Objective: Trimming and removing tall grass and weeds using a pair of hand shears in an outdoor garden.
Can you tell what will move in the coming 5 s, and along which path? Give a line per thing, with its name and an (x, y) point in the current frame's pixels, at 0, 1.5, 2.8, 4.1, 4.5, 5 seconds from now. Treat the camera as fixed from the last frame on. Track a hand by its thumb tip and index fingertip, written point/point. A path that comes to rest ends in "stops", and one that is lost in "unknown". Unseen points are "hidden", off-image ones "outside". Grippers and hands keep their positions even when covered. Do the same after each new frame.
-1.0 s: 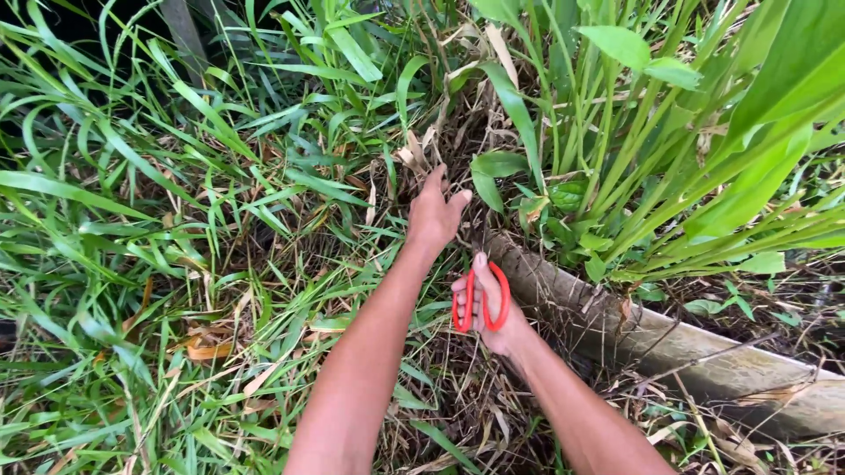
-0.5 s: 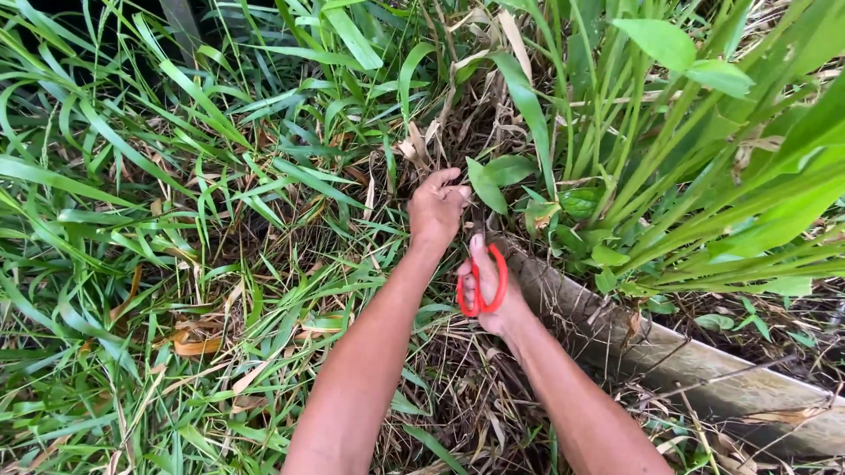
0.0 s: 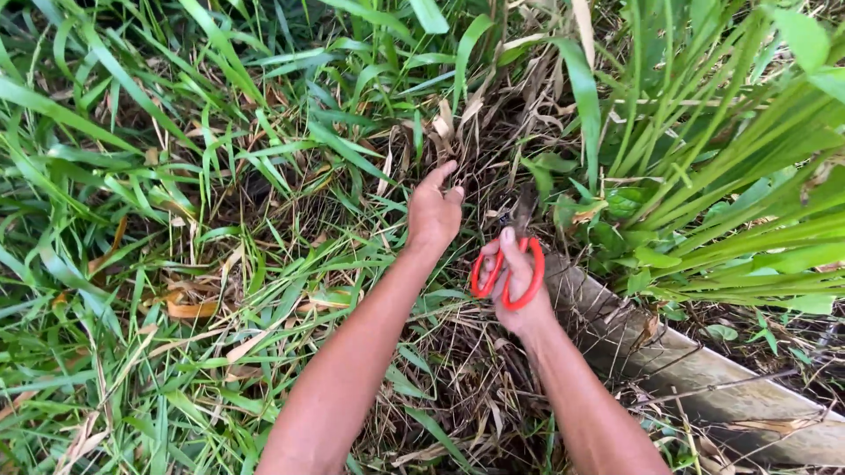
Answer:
red-handled garden shears: (512, 253) (642, 203) (470, 221) (490, 260) (512, 253) (447, 274)
bunch of dry grass stalks: hidden hidden (425, 164) (405, 223) (376, 263) (317, 301)
left hand: (457, 193)/(453, 168) (457, 221)/(456, 195) (426, 153)/(401, 147) (408, 218)/(412, 210) (376, 257)/(378, 253) (316, 302)/(322, 281)
right hand: (510, 231)/(487, 250) (636, 173)/(611, 188) (454, 226)/(466, 237) (484, 236)/(474, 273) (500, 229)/(489, 264) (428, 262)/(436, 288)

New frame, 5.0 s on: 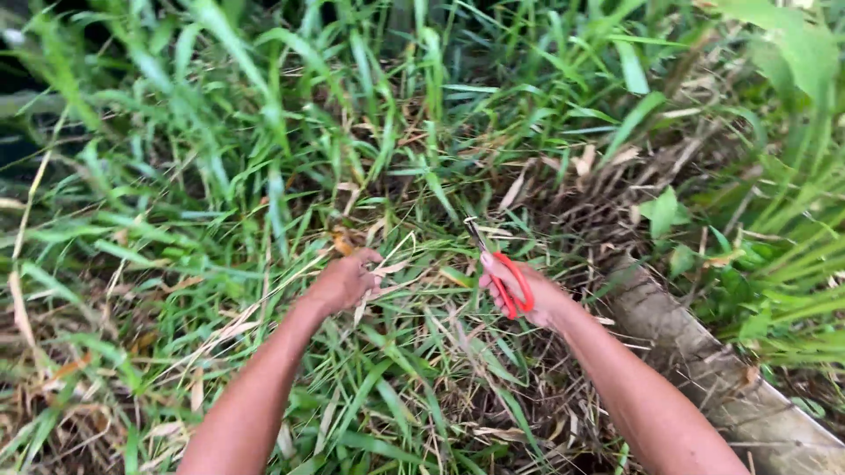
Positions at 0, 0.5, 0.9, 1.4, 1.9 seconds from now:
red-handled garden shears: (498, 270) (431, 286) (418, 298) (463, 271) (488, 261)
bunch of dry grass stalks: (371, 280) (338, 316) hidden hidden hidden
left hand: (371, 280)/(377, 264) (316, 332)/(321, 322) (296, 279)/(305, 276) (370, 232)/(358, 203) (377, 258)/(387, 257)
right hand: (484, 256)/(484, 284) (412, 268)/(420, 299) (403, 281)/(407, 311) (455, 251)/(445, 285) (467, 244)/(471, 270)

